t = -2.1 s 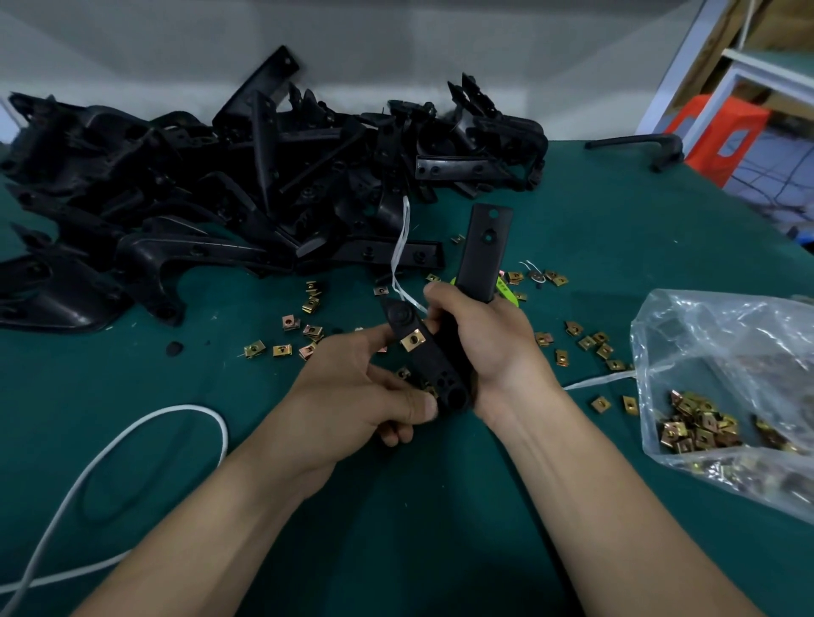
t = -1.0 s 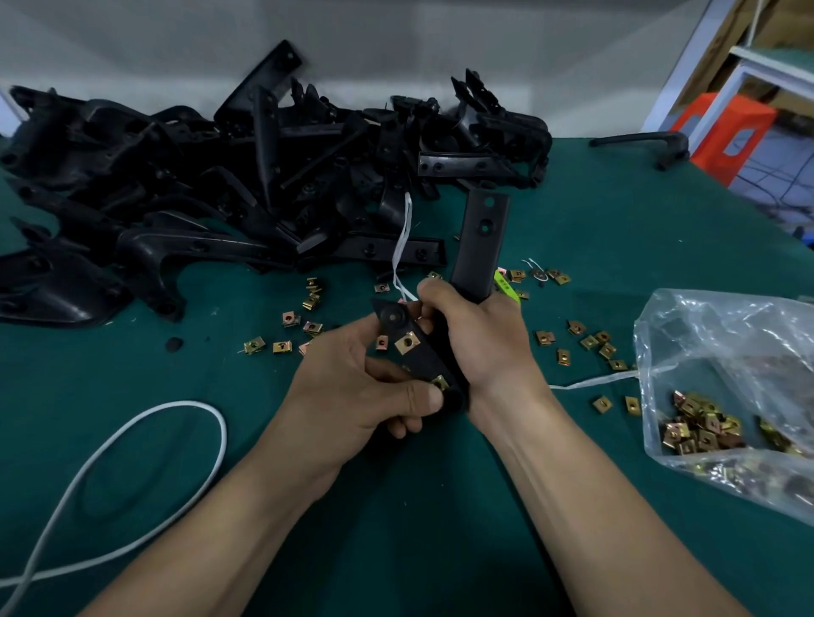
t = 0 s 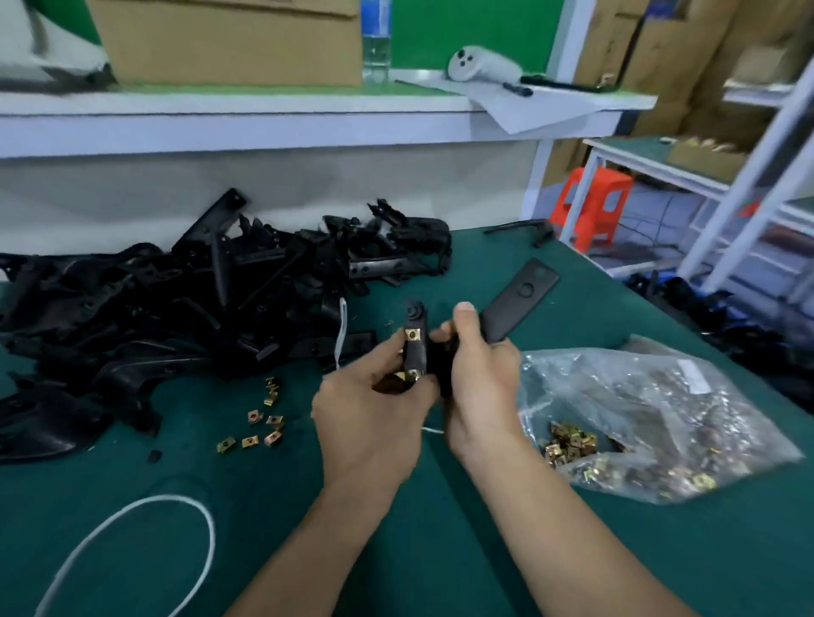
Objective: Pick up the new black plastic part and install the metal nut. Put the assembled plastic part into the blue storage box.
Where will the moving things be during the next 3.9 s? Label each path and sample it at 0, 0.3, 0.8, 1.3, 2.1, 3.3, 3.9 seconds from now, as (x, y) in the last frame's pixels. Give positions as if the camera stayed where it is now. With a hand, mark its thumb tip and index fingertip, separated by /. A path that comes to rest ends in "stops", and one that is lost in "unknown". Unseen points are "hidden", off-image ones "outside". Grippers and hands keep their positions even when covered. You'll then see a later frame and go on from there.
black plastic bracket: (453, 350) (623, 366) outside hidden hidden hidden hidden
thin white strap: (338, 356) (338, 356) (338, 356) (338, 356) (349, 365) (359, 292) (324, 340)
left hand: (439, 377)/(425, 321) (585, 349)/(583, 325) outside (642, 278)/(667, 277) (323, 404)/(321, 380) (320, 421)/(315, 418) (306, 388)/(308, 390)
right hand: (453, 307)/(439, 335) (612, 363)/(597, 349) outside (646, 295)/(629, 287) (347, 332)/(326, 298) (423, 263)/(367, 178) (435, 291)/(416, 276)

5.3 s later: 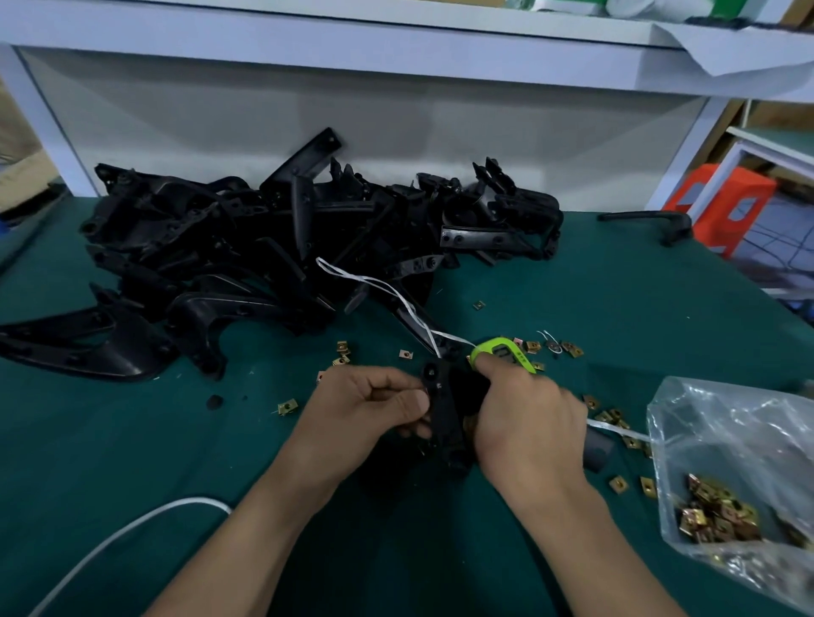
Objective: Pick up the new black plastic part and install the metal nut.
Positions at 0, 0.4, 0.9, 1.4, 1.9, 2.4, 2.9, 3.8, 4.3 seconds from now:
black plastic bracket: (458, 405) (453, 407) (457, 404) (454, 413) (481, 396) (447, 408) (468, 397) (466, 404) (465, 409)
brass clip nut: (424, 397) (421, 402) (431, 388) (437, 398) (466, 373) (430, 388) (437, 385) (441, 395) (436, 398)
left hand: (425, 399)/(435, 406) (423, 406)/(424, 422) (423, 373)/(443, 405) (433, 394)/(441, 416) (415, 376)/(418, 373) (421, 386)/(428, 398) (419, 379)/(432, 364) (435, 403)/(446, 401) (435, 399)/(446, 417)
right hand: (515, 407)/(478, 378) (510, 424)/(474, 401) (492, 407)/(453, 370) (478, 404)/(456, 384) (492, 398)/(479, 351) (468, 417)/(463, 396) (486, 411)/(466, 367) (517, 401)/(480, 378) (523, 404)/(484, 384)

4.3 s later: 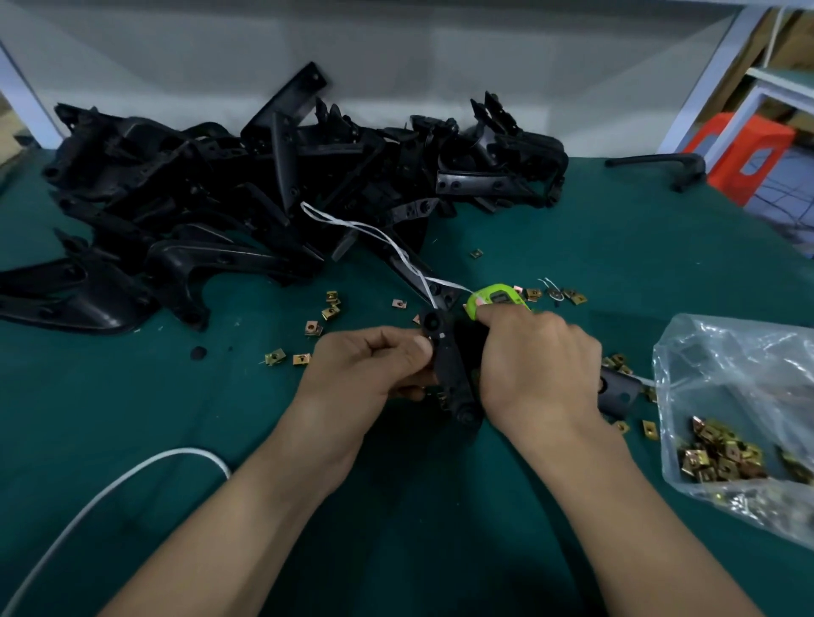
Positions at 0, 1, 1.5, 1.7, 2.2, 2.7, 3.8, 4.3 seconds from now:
black plastic bracket: (460, 356) (495, 332) (478, 339) (474, 339) (478, 340) (477, 343) (471, 355) (454, 362)
brass clip nut: (429, 341) (485, 303) (465, 311) (462, 313) (466, 311) (462, 317) (455, 335) (429, 348)
brass clip nut: hidden hidden (445, 349) (452, 359) (458, 361) (456, 363) (453, 379) (433, 396)
left hand: (428, 343)/(439, 359) (427, 390)/(432, 383) (439, 352)/(449, 344) (453, 362)/(456, 339) (456, 345)/(469, 372) (459, 375)/(459, 345) (454, 396)/(453, 372) (441, 418)/(447, 363)
right hand: (522, 348)/(480, 330) (517, 342)/(504, 317) (496, 355)/(481, 314) (493, 357)/(475, 316) (497, 355)/(476, 299) (508, 351)/(476, 296) (512, 339)/(484, 310) (505, 353)/(475, 336)

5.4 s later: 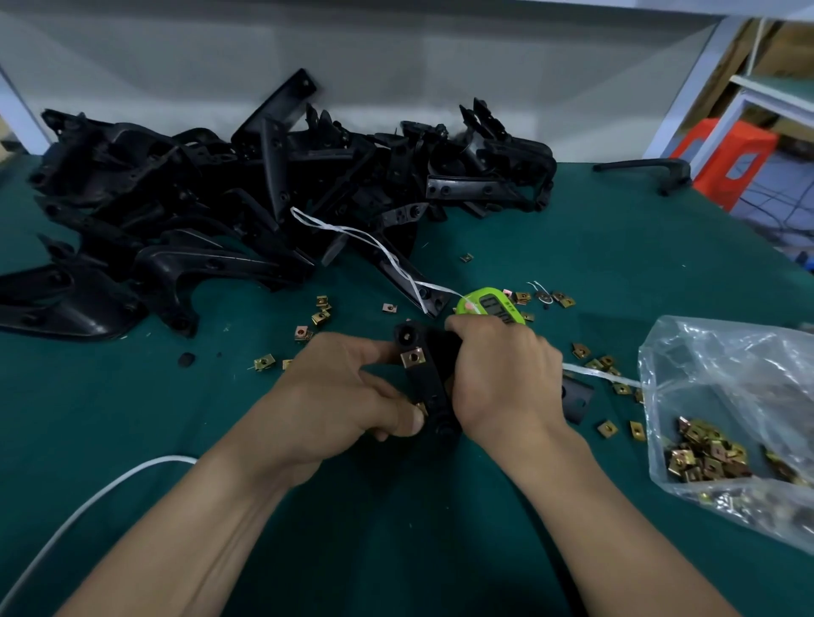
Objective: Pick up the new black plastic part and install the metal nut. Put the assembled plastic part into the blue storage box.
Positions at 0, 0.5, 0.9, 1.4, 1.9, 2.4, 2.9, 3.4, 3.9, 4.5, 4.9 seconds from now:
black plastic bracket: (438, 371) (438, 360) (457, 353) (508, 287) outside outside hidden hidden hidden hidden hidden
black plastic bracket: hidden hidden hidden hidden hidden hidden hidden hidden (406, 245) (435, 211) (371, 250)
brass clip nut: (413, 357) (415, 349) (440, 330) (497, 265) outside hidden hidden hidden hidden hidden hidden
brass clip nut: (421, 410) (439, 393) (454, 379) (510, 308) hidden hidden hidden hidden hidden hidden hidden
left hand: (423, 439)/(441, 378) (457, 413)/(450, 359) (447, 381)/(446, 356) (527, 304)/(509, 217) outside outside outside (432, 209)/(435, 258) (315, 328)/(335, 298) (327, 328)/(308, 267) (274, 310)/(290, 276)
right hand: (483, 369)/(460, 355) (481, 362)/(459, 346) (490, 348)/(460, 310) (516, 322)/(504, 308) outside outside outside (500, 245)/(488, 235) (385, 204)/(413, 215) (452, 153)/(441, 144) (374, 244)/(360, 225)

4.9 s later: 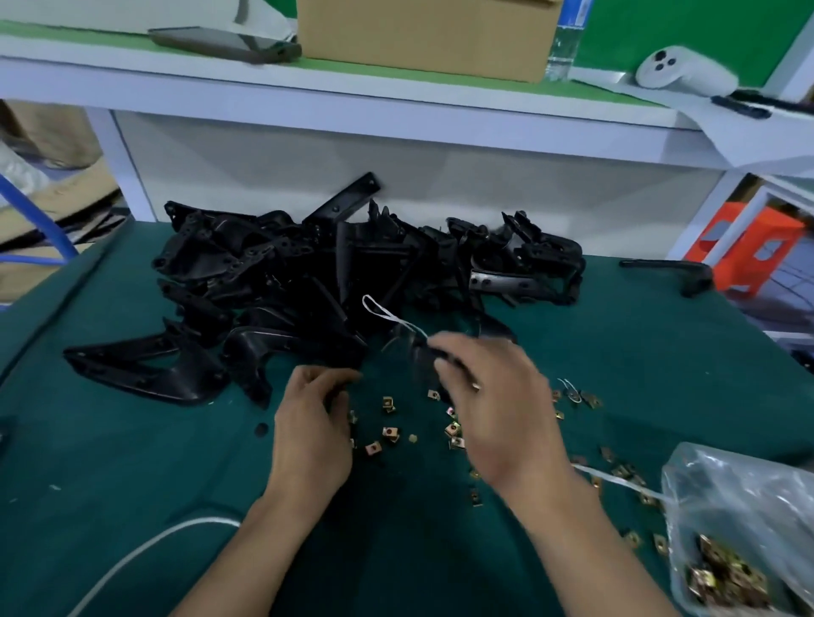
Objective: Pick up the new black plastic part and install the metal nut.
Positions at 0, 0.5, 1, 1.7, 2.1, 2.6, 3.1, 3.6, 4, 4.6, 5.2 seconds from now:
black plastic bracket: (435, 366) (411, 439) (454, 423) (490, 424) (483, 419) (497, 429) (493, 429) (499, 429) (497, 433) (482, 445) (499, 432)
left hand: (339, 393)/(355, 365) (369, 404)/(372, 384) (357, 391)/(364, 384) (385, 420)/(398, 392) (419, 437)/(454, 416) (444, 448)/(450, 417) (435, 456)/(438, 432) (433, 475)/(434, 459) (438, 473)/(436, 450) (414, 450)/(425, 436) (441, 469)/(455, 472)
right hand: (438, 362)/(428, 345) (437, 459)/(436, 380) (456, 431)/(470, 406) (481, 414)/(500, 437) (448, 443)/(451, 459) (442, 435)/(444, 455) (434, 452)/(433, 440) (441, 465)/(446, 457) (440, 459)/(446, 457) (464, 476)/(495, 490) (482, 449)/(478, 451)

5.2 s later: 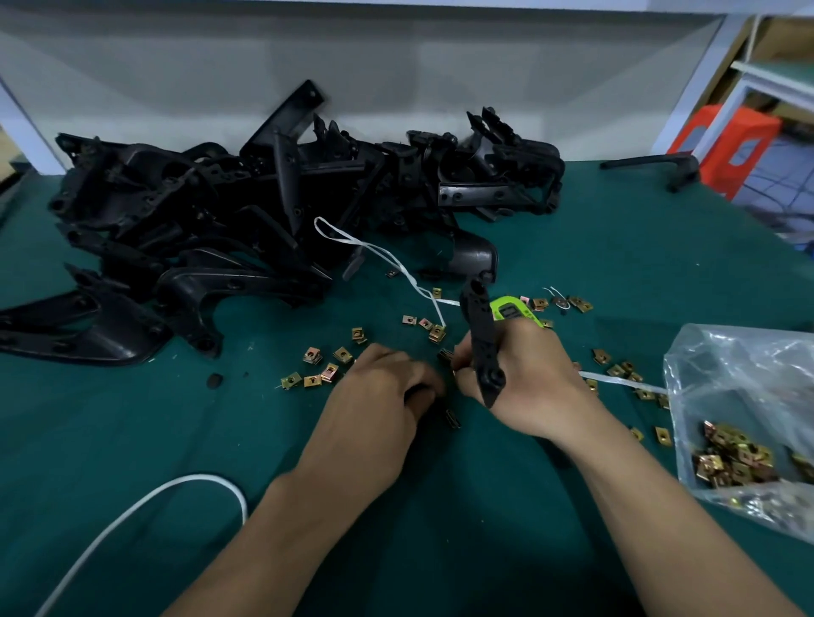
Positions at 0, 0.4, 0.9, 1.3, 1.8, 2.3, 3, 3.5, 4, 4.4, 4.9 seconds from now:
black plastic bracket: (483, 346) (471, 349) (484, 344) (456, 369) (455, 375) (454, 376) (457, 376) (455, 379) (458, 379) (454, 377) (445, 379)
brass clip nut: hidden hidden hidden (416, 349) (424, 361) (417, 360) (419, 358) (421, 369) (418, 371) (415, 367) (471, 327)
left hand: (424, 394)/(439, 395) (408, 368)/(424, 371) (424, 380)/(439, 363) (405, 344)/(420, 346) (422, 356)/(426, 370) (421, 380)/(422, 346) (426, 375)/(423, 357) (423, 387)/(427, 375) (420, 389)/(426, 372) (419, 377)/(426, 364) (439, 370)/(435, 388)
right hand: (466, 366)/(463, 370) (425, 378)/(443, 382) (435, 371)/(440, 381) (502, 363)/(482, 353) (490, 366)/(474, 355) (485, 368)/(470, 352) (496, 369)/(476, 356) (504, 364)/(483, 358) (509, 371)/(483, 360) (513, 363)/(486, 356) (491, 363)/(474, 359)

